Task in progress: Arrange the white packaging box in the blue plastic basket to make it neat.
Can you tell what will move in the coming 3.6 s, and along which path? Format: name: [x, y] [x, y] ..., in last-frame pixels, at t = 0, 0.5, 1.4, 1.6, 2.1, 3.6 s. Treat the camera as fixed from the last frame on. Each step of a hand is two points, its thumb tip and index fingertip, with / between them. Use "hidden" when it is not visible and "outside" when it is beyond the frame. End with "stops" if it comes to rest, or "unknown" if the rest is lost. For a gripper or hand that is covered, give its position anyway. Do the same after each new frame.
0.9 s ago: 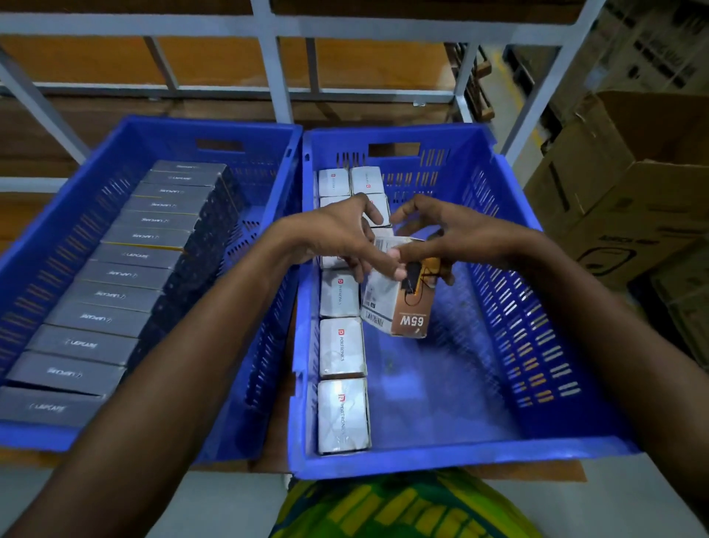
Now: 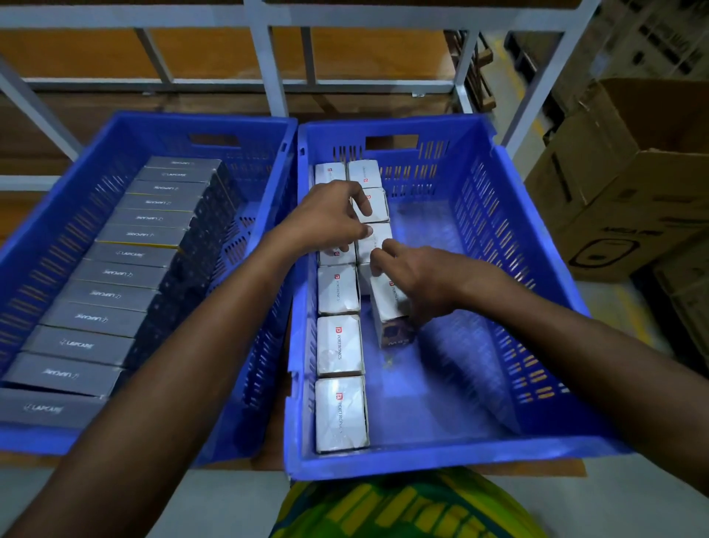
white and orange 65W packaging box: [392, 307] [377, 293] stops
left hand: [369, 230]/[367, 215] [362, 283]/[352, 267] [363, 289]/[365, 213] [363, 289]/[363, 215] [363, 291]/[365, 225] [365, 276]/[352, 251]
right hand: [412, 320]/[382, 268] [388, 318]/[378, 261] [381, 211]/[356, 228] [397, 199]/[356, 219] [373, 185]/[376, 196] [400, 224]/[371, 247]

